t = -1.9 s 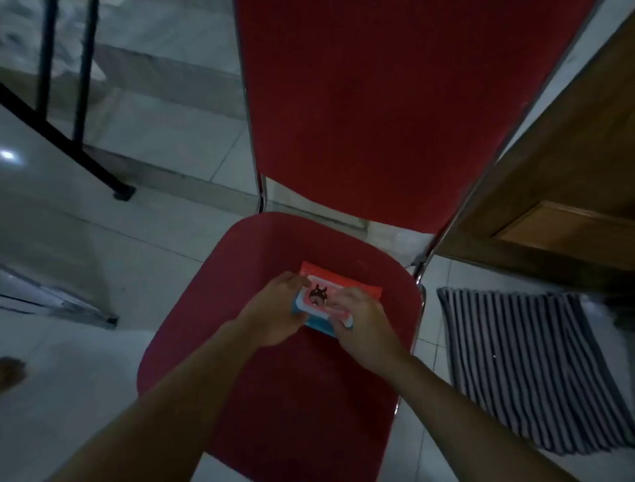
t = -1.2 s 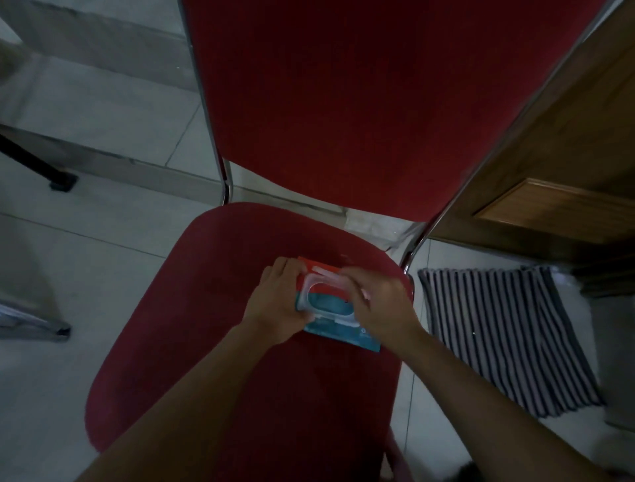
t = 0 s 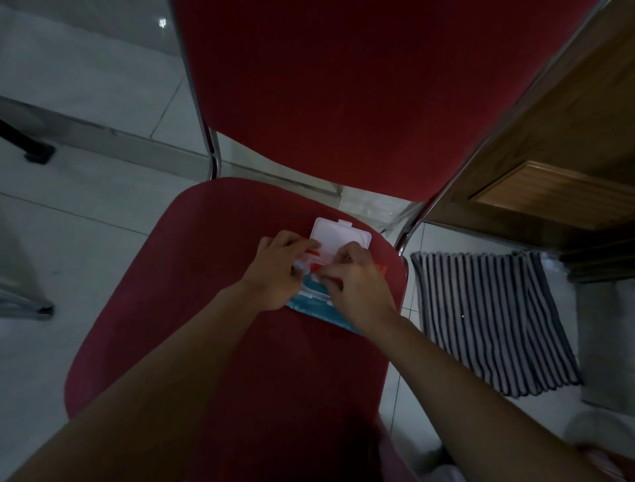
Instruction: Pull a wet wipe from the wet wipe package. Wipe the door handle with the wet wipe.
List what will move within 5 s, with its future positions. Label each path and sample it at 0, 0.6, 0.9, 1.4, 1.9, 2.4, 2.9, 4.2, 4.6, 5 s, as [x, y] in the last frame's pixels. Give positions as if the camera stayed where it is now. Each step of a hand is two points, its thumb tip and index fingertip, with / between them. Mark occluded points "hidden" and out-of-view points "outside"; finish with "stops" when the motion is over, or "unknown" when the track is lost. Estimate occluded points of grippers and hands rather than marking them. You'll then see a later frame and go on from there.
red and teal wet wipe package with flip lid: [327, 291] [331, 293] [336, 292] [336, 291] [340, 284] [344, 288] [369, 295] hidden hidden hidden
white wet wipe: hidden [312, 251] [352, 261] [386, 294] [371, 300] [363, 326] [561, 284] hidden hidden hidden
left hand: [303, 265]/[320, 238] [299, 266]/[312, 249] [298, 268]/[317, 239] [299, 250]/[305, 225] [337, 290]/[304, 219] [319, 276]/[304, 227] [543, 248]/[540, 277] unknown
right hand: [320, 274]/[314, 268] [316, 267]/[319, 253] [360, 249]/[364, 235] [376, 248]/[374, 246] [400, 240]/[348, 277] [386, 264]/[341, 287] [552, 278]/[523, 269] unknown

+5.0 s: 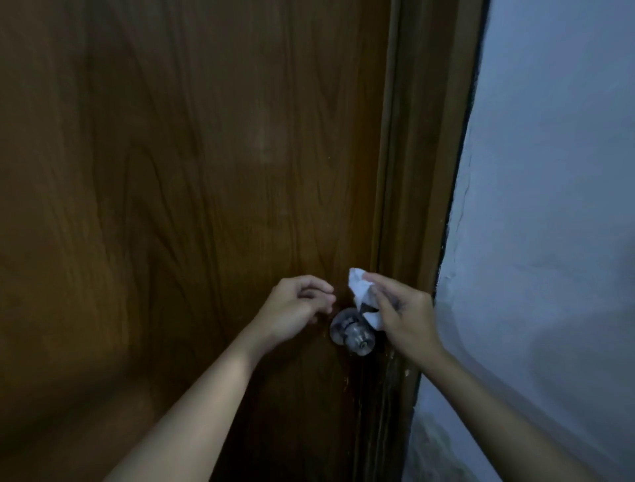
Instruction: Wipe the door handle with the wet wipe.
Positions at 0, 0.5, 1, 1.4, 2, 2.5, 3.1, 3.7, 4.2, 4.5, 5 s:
white wet wipe: [363, 292] [358, 342] [367, 331] [363, 329] [367, 339] [373, 345] [373, 345] [375, 355] [375, 386] [376, 382] [373, 347]
left hand: [332, 296]/[338, 289] [365, 350]/[355, 311] [362, 347]/[360, 310] [359, 349]/[356, 310] [361, 351]/[359, 312] [364, 352]/[360, 310] [366, 351]/[360, 312] [373, 356]/[363, 315] [374, 360]/[366, 320] stops
right hand: [372, 287]/[365, 267] [363, 346]/[355, 313] [368, 349]/[361, 318] [364, 343]/[356, 321] [370, 346]/[362, 323] [366, 347]/[362, 320] [369, 347]/[363, 320] [370, 352]/[373, 323] [372, 360]/[370, 340] [372, 360]/[374, 334] [377, 356]/[375, 333]

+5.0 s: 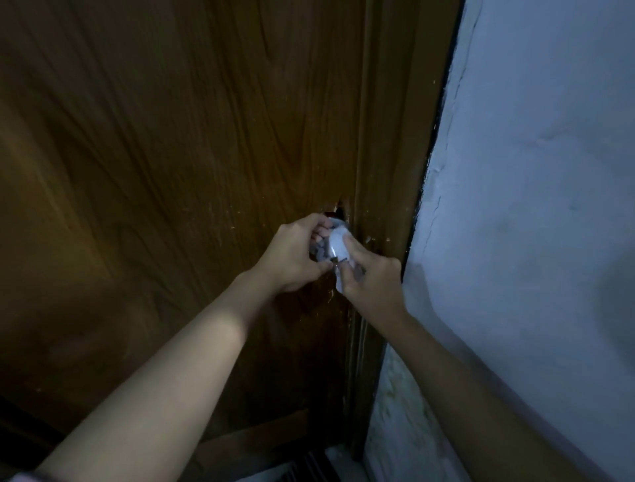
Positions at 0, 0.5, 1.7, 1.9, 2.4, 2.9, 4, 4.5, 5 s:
white wet wipe: [339, 250] [341, 289] [328, 246] [331, 247] [326, 260] [325, 267] [335, 272] [328, 271] [321, 269]
left hand: [334, 264]/[335, 222] [331, 267]/[331, 222] [327, 256]/[340, 233] [327, 252]/[334, 224] [317, 253]/[323, 230] [333, 260]/[327, 235] [338, 264]/[330, 260] unknown
right hand: [342, 260]/[345, 237] [339, 268]/[342, 260] [338, 250]/[328, 222] [334, 249]/[328, 226] [334, 251]/[330, 226] [330, 253]/[327, 228] [340, 256]/[333, 225] [338, 256]/[332, 224] [335, 259]/[331, 224]

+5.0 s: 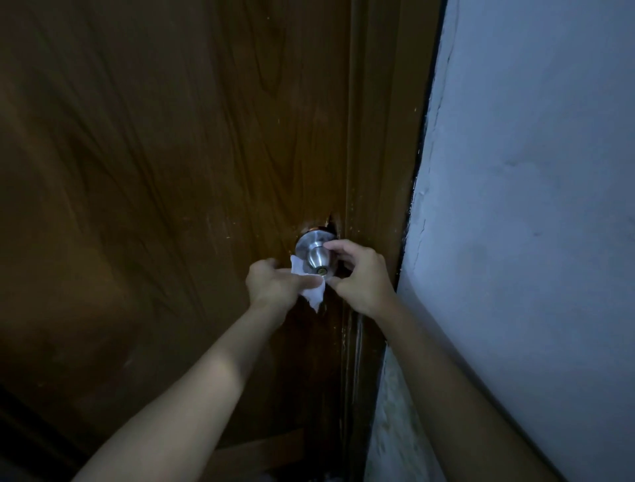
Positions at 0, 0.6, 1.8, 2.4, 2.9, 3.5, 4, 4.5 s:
white wet wipe: [311, 285] [314, 267] [312, 255] [332, 279] [326, 285] [333, 282] [306, 266] [300, 259]
left hand: [320, 279]/[279, 262] [324, 265]/[298, 207] [317, 268]/[315, 240] [319, 275]/[316, 246] [317, 273]/[315, 246] [320, 273]/[315, 246] [309, 277]/[312, 246] [294, 259]/[296, 242]
right hand: [324, 276]/[323, 242] [315, 283]/[315, 238] [321, 262]/[322, 240] [337, 261]/[322, 262] [337, 258]/[307, 262] [334, 253]/[319, 261] [312, 262]/[304, 252] [305, 270]/[297, 243]

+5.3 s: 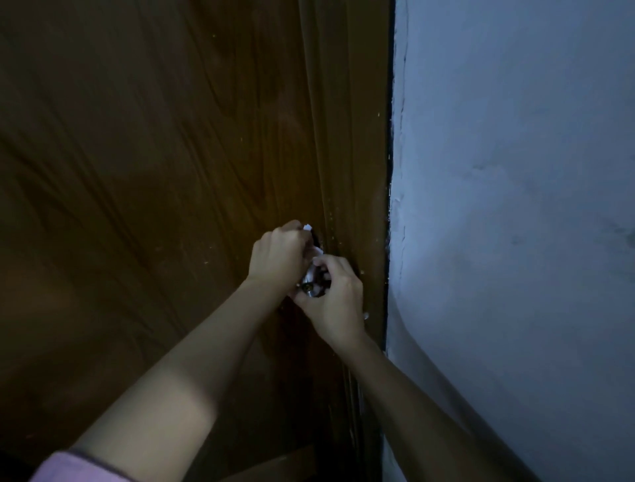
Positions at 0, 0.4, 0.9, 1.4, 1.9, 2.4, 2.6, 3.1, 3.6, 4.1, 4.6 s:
white wet wipe: [311, 244] [300, 247] [289, 253] [284, 254] [276, 272] [283, 276] [285, 280] [288, 288] [307, 239] [300, 244] [301, 254]
left hand: [314, 240]/[308, 237] [303, 246]/[296, 241] [288, 255]/[290, 247] [286, 255]/[281, 246] [283, 276]/[282, 273] [287, 277]/[284, 275] [285, 272]/[282, 272] [285, 280]/[288, 280] [306, 245]/[304, 235] [296, 252]/[283, 218] [307, 275]/[283, 213]
right hand: [289, 289]/[309, 260] [290, 289]/[309, 259] [290, 292]/[308, 264] [286, 288]/[305, 262] [287, 291]/[307, 268] [288, 293]/[307, 267] [287, 293]/[309, 268] [288, 294]/[309, 265] [288, 294]/[307, 264] [299, 272]/[303, 232] [295, 284]/[297, 247]

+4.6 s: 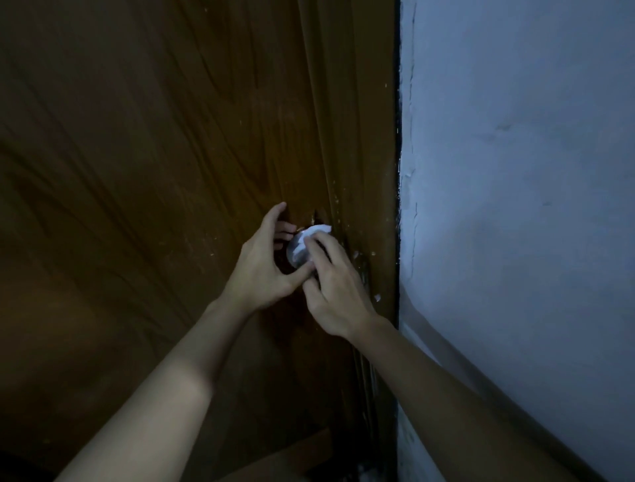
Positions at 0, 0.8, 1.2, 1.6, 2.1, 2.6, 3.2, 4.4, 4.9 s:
white wet wipe: [309, 240] [314, 240] [326, 243] [330, 247] [335, 252] [293, 274] [309, 288] [310, 302] [296, 287]
left hand: [317, 261]/[288, 199] [317, 269]/[306, 223] [315, 268]/[306, 223] [316, 272]/[308, 224] [315, 270]/[307, 224] [307, 278]/[301, 226] [295, 281]/[303, 287] [314, 308]/[315, 297] [251, 272]/[255, 275]
right hand: [305, 270]/[304, 233] [302, 293]/[319, 231] [310, 286]/[308, 255] [323, 278]/[311, 252] [329, 264]/[313, 258] [318, 280]/[306, 277] [323, 280]/[315, 279] [318, 290]/[314, 292] [344, 253]/[337, 259]

